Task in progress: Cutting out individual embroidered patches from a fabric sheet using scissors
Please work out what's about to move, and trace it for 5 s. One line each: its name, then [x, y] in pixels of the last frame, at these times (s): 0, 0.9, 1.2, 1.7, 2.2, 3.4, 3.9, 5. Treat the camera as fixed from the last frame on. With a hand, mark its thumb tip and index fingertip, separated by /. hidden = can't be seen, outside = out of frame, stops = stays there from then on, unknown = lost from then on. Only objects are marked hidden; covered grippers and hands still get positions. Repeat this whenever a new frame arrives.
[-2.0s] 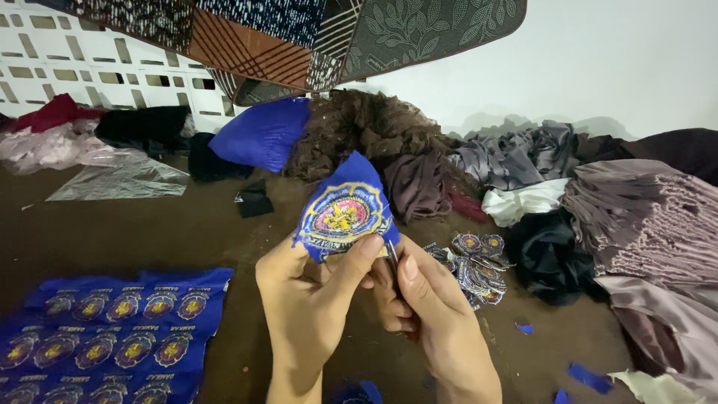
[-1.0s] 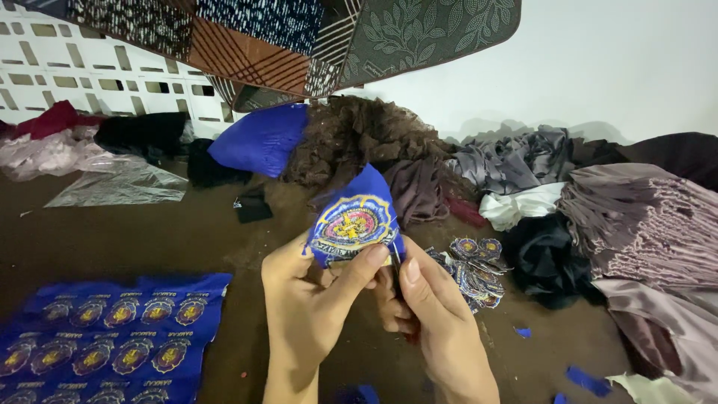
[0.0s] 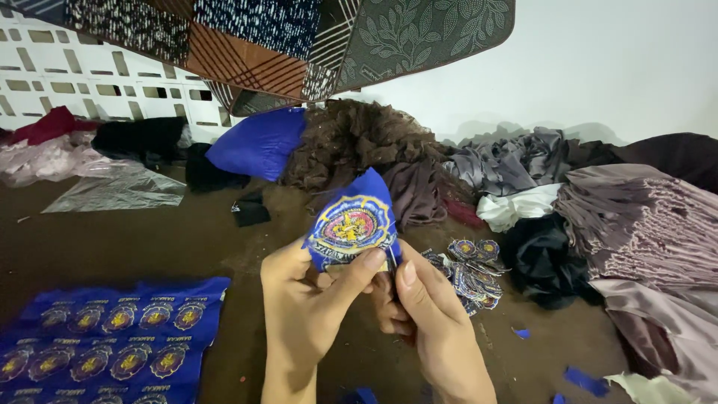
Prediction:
blue embroidered patch: [352, 226] [341, 226] [340, 225] [346, 228] [389, 244] [375, 263] stops
small thread-snip scissors: [394, 277] [388, 282] [385, 281] [405, 285] [461, 266] [364, 305] stops
left hand: [377, 252]/[374, 251] [368, 252]/[367, 249] [369, 252]/[362, 250] [361, 261]/[357, 257] [366, 252]/[366, 252] [356, 261]/[346, 266] [356, 262]/[305, 284] [358, 262]/[321, 283]
right hand: [398, 263]/[377, 291] [394, 268]/[371, 296] [392, 271]/[374, 301] [411, 290]/[389, 273] [410, 250]/[432, 276] [371, 304]/[365, 334] [372, 302]/[371, 339] [371, 304]/[377, 334]

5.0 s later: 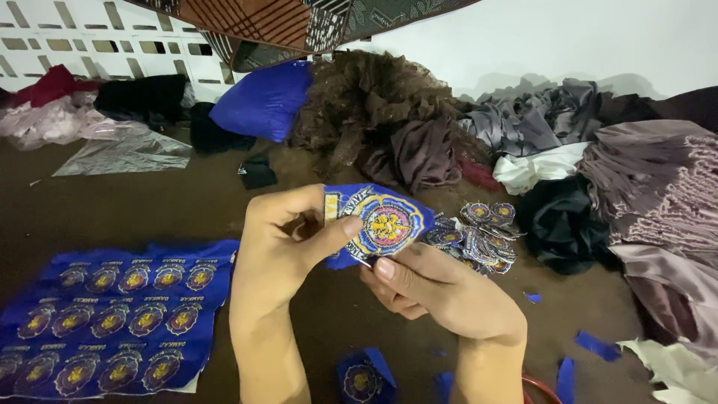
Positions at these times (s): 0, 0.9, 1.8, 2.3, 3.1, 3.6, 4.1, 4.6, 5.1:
blue embroidered patch: [381, 223] [381, 226] [385, 228] [382, 218] [381, 208] [384, 213] [382, 214] [386, 222] [390, 220]
small thread-snip scissors: [369, 265] [372, 264] [374, 267] [369, 259] [365, 249] [366, 250] [364, 246] [372, 246] [380, 247]
left hand: [362, 220]/[323, 242] [361, 222]/[310, 246] [364, 224]/[312, 246] [360, 218]/[339, 237] [357, 212]/[347, 227] [361, 214]/[341, 236] [360, 215]/[335, 237] [364, 220]/[348, 242] [371, 221]/[361, 241]
right hand: [376, 264]/[382, 294] [380, 260]/[392, 298] [381, 263]/[386, 295] [376, 257]/[385, 296] [372, 245]/[378, 284] [372, 246]/[378, 285] [370, 244]/[386, 283] [382, 239]/[390, 283] [391, 246]/[403, 287]

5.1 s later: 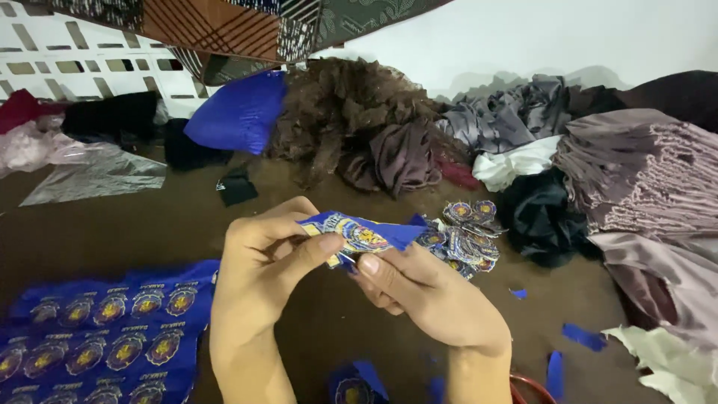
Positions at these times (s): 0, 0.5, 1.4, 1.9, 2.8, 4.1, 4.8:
blue embroidered patch: [360, 236] [330, 220] [345, 230] [352, 233] [356, 229] [324, 201] [316, 227]
small thread-snip scissors: [353, 263] [364, 287] [348, 263] [351, 261] [351, 257] [362, 247] [352, 257]
left hand: [341, 239]/[333, 259] [312, 220]/[278, 261] [327, 226]/[313, 246] [333, 227]/[316, 251] [337, 227]/[304, 260] [301, 209]/[298, 231] [333, 240]/[317, 220]
right hand: [364, 261]/[380, 302] [373, 282]/[389, 319] [356, 257]/[364, 304] [358, 257]/[364, 301] [358, 253]/[368, 304] [370, 251]/[384, 286] [359, 254]/[359, 303]

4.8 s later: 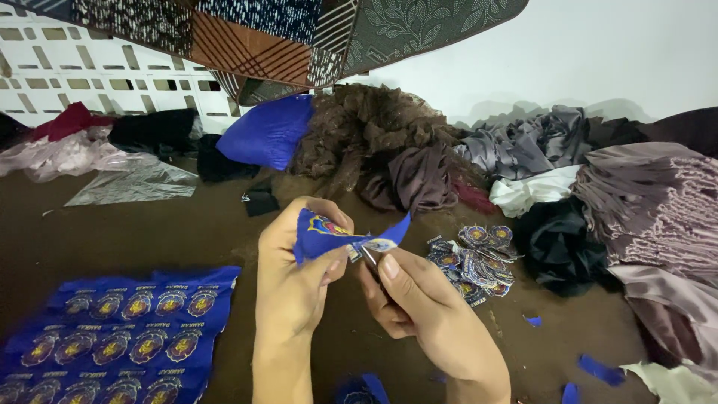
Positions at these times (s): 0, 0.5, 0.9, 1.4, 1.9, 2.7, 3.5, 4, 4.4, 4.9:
blue embroidered patch: [340, 235] [336, 237] [357, 231] [345, 230] [350, 228] [351, 199] [377, 216] [355, 251] [351, 264] [350, 258]
small thread-snip scissors: [371, 263] [377, 269] [377, 265] [379, 260] [379, 261] [443, 222] [469, 247] [449, 275] [457, 267] [433, 254]
left hand: [354, 247]/[341, 228] [365, 239]/[347, 229] [359, 227]/[348, 230] [362, 231]/[348, 230] [361, 230]/[345, 230] [341, 212]/[341, 219] [367, 230]/[366, 226] [371, 256]/[376, 250] [369, 262]/[378, 259] [327, 239]/[342, 239]
right hand: [379, 259]/[376, 306] [378, 253]/[371, 294] [381, 251]/[371, 293] [383, 248]/[375, 291] [384, 248]/[373, 290] [437, 222]/[409, 216] [406, 235]/[409, 238] [384, 262]/[391, 266] [394, 260]/[398, 261] [383, 247]/[386, 250]

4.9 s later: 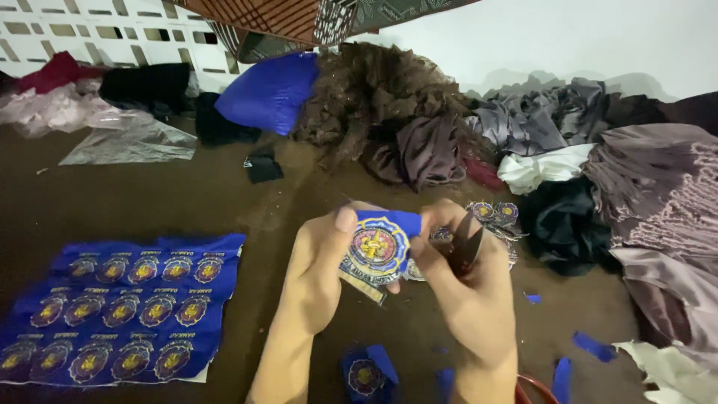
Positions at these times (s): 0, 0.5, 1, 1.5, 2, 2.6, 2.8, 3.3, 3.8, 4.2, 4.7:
blue embroidered patch: [376, 247] [342, 223] [339, 227] [337, 230] [335, 229] [332, 228] [329, 224] [331, 223] [329, 222] [329, 224] [335, 225]
small thread-snip scissors: [466, 249] [414, 228] [405, 228] [384, 248] [381, 244] [377, 246] [373, 235] stops
left hand: [353, 226]/[364, 224] [364, 214]/[363, 223] [363, 224]/[353, 232] [361, 230]/[353, 225] [360, 227]/[352, 220] [358, 227]/[348, 225] [358, 223]/[346, 219] [357, 222]/[349, 215] [353, 218]/[345, 212] [354, 219]/[345, 216] [359, 220]/[350, 220]
right hand: [413, 238]/[415, 241] [405, 239]/[409, 243] [407, 232]/[388, 250] [390, 247]/[354, 247] [387, 244]/[359, 255] [381, 244]/[350, 250] [378, 238]/[362, 255] [380, 236]/[353, 249] [380, 237]/[353, 255] [377, 237]/[364, 260] [380, 237]/[359, 251]

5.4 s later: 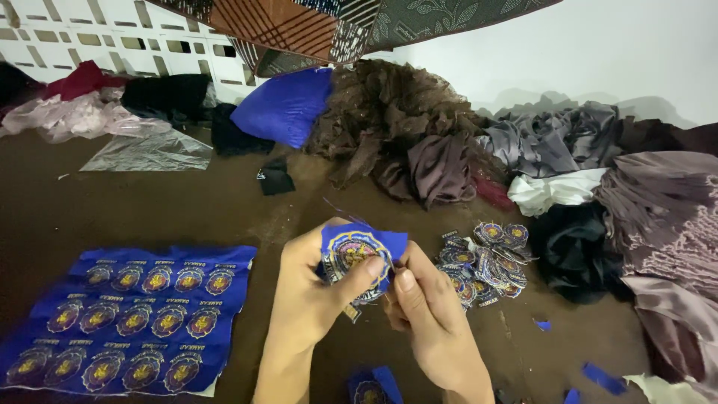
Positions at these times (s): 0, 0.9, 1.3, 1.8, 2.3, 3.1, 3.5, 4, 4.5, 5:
blue embroidered patch: [358, 260] [368, 260] [365, 262] [366, 264] [359, 267] [366, 271] [366, 277] [366, 273] [362, 280] [362, 279]
small thread-snip scissors: [394, 276] [409, 271] [405, 277] [406, 275] [403, 273] [409, 272] [405, 276] [406, 273] [398, 281] [403, 280]
left hand: [381, 257]/[372, 258] [389, 259]/[385, 258] [384, 257]/[382, 252] [390, 263]/[393, 258] [386, 262]/[376, 268] [395, 268]/[384, 268] [392, 265]/[391, 262] [388, 261]/[388, 261] [384, 267]/[383, 264] [385, 267]/[384, 262]
right hand: [399, 272]/[370, 273] [406, 273]/[389, 290] [406, 280]/[387, 294] [406, 277]/[383, 289] [398, 277]/[396, 301] [404, 272]/[405, 299] [403, 275]/[401, 294] [406, 282]/[406, 277] [398, 284]/[393, 286] [404, 283]/[399, 292]

